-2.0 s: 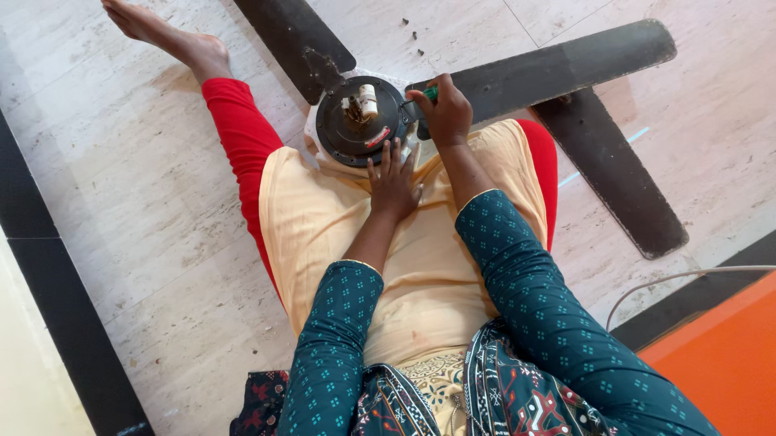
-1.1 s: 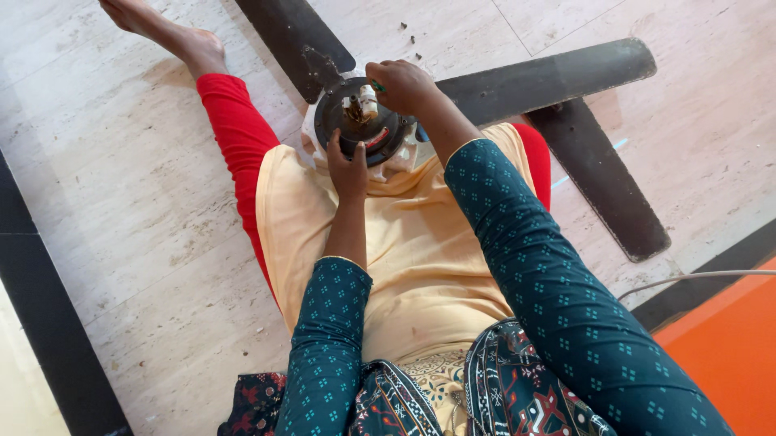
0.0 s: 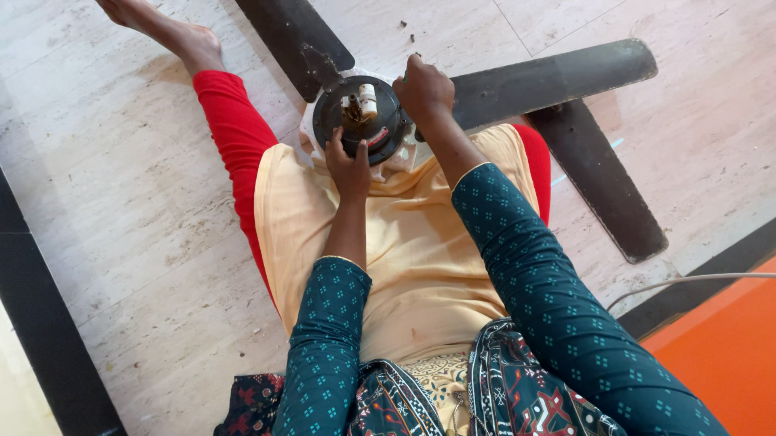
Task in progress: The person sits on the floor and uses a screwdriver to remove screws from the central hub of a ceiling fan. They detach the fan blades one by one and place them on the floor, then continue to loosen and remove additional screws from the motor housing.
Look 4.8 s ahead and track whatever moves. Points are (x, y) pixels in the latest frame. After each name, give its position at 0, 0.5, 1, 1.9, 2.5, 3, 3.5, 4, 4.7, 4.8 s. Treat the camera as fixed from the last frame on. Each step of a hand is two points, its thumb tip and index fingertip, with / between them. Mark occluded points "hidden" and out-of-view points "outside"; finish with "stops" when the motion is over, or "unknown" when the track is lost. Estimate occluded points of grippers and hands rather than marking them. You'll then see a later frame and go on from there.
green-handled screwdriver: (403, 94) (405, 91) (402, 94) (406, 93) (402, 98) (406, 102) (399, 104) (399, 107) (424, 118) (423, 111)
dark fan blade: (538, 84) (538, 84) (538, 84) (538, 84) (538, 84) (538, 84) (538, 84) (538, 84) (501, 59) (506, 60)
left hand: (364, 143)/(340, 127) (365, 145)/(341, 128) (367, 146)/(343, 129) (373, 147)/(347, 128) (372, 149)/(348, 130) (374, 150)/(347, 130) stops
right hand: (400, 79)/(412, 75) (399, 80)/(410, 68) (394, 90)/(401, 79) (399, 75)/(415, 72) (401, 89)/(398, 89) (417, 93)/(405, 97) (409, 94)/(402, 102) (412, 101)/(405, 104) (434, 120)/(438, 106) (432, 122)/(440, 114)

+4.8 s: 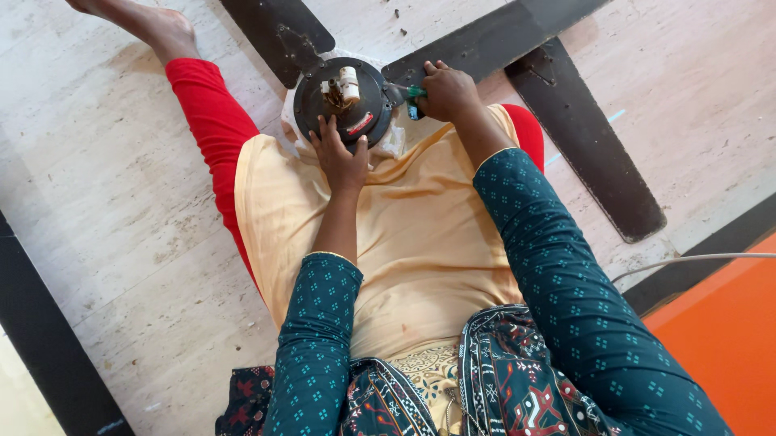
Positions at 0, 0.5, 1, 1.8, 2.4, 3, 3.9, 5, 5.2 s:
green-handled screwdriver: (411, 91) (408, 96) (416, 74) (418, 70) (405, 77) (394, 76) (398, 73) (384, 67) (386, 65)
dark fan blade: (500, 38) (514, 79) stops
left hand: (363, 139)/(332, 117) (366, 142)/(334, 117) (366, 143)/(336, 119) (367, 143)/(337, 121) (370, 144)/(338, 121) (392, 154)/(395, 119) stops
right hand: (421, 102)/(429, 93) (415, 105)/(429, 103) (413, 84)/(431, 79) (412, 75)/(417, 62) (397, 83)/(408, 72) (387, 80)/(394, 67) (382, 68)/(407, 61) (370, 62)/(390, 54) (371, 59)/(392, 54)

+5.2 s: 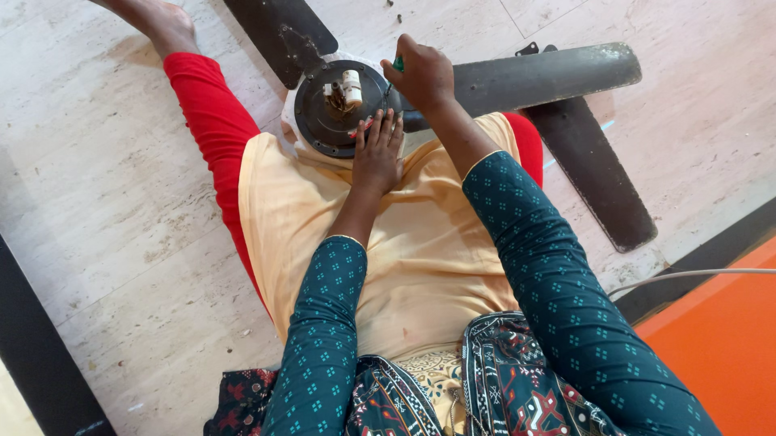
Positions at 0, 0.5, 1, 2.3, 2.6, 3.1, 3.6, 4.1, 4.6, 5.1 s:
green-handled screwdriver: (396, 69) (391, 75) (389, 73) (384, 78) stops
right hand: (382, 63)/(403, 58) (378, 63)/(399, 49) (387, 72)/(388, 53) (378, 62)/(373, 56) (365, 71)/(387, 47) (391, 64)/(396, 54) (384, 61)/(387, 60) (382, 66)/(379, 59) (378, 61)/(374, 54) (377, 60)/(374, 57)

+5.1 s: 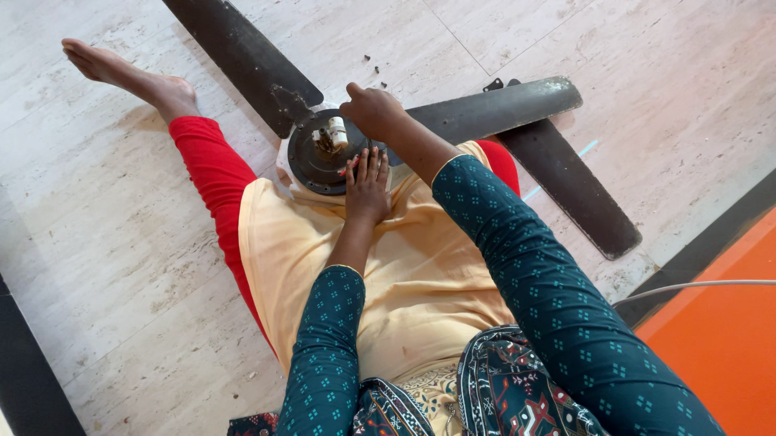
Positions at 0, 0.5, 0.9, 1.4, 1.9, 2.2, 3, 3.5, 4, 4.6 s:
green-handled screwdriver: (367, 134) (355, 121) (367, 124) (371, 127) (365, 127) (367, 130) stops
right hand: (357, 116)/(355, 114) (356, 127)/(341, 116) (349, 107)/(369, 102) (374, 114)/(369, 114) (351, 123)/(364, 108) (365, 115)/(367, 114) (364, 126)/(358, 114) (377, 115)/(380, 116) (378, 116)/(383, 119) (366, 123)/(370, 124)

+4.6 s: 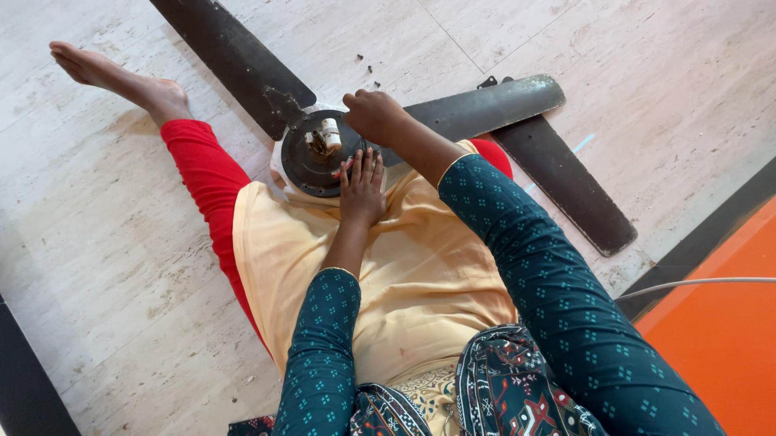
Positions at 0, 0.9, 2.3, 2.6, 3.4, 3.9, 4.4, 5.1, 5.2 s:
right hand: (358, 124)/(362, 125) (370, 118)/(371, 116) (358, 126)/(357, 123) (364, 125)/(368, 121) (366, 129)/(361, 122) (368, 126)/(373, 126) (365, 133)/(361, 126) (368, 155)/(379, 138) (367, 150)/(371, 136)

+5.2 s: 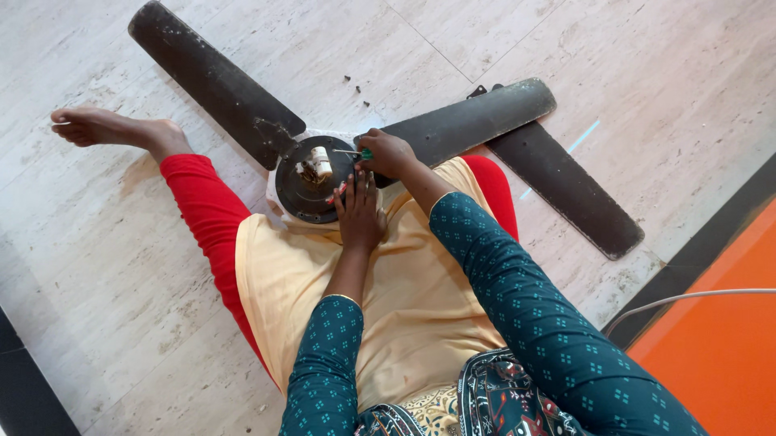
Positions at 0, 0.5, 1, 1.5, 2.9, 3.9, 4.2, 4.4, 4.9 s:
green-handled screwdriver: (361, 154) (359, 149) (354, 148) (348, 155) (348, 152) (349, 156) (350, 155) (345, 153) (380, 109)
left hand: (379, 211)/(371, 178) (387, 210)/(372, 177) (390, 205)/(381, 194) (373, 183)/(380, 177) (399, 198)/(405, 183) (395, 197)/(392, 183) (394, 196)/(392, 184) (399, 196)/(396, 183) (392, 185)/(400, 160)
right hand: (359, 166)/(362, 151) (359, 156)/(353, 144) (351, 158)/(357, 147) (351, 161)/(346, 151) (353, 163)/(348, 151) (355, 163)/(349, 153) (356, 163)/(351, 151) (353, 162)/(346, 149) (382, 120)/(384, 111)

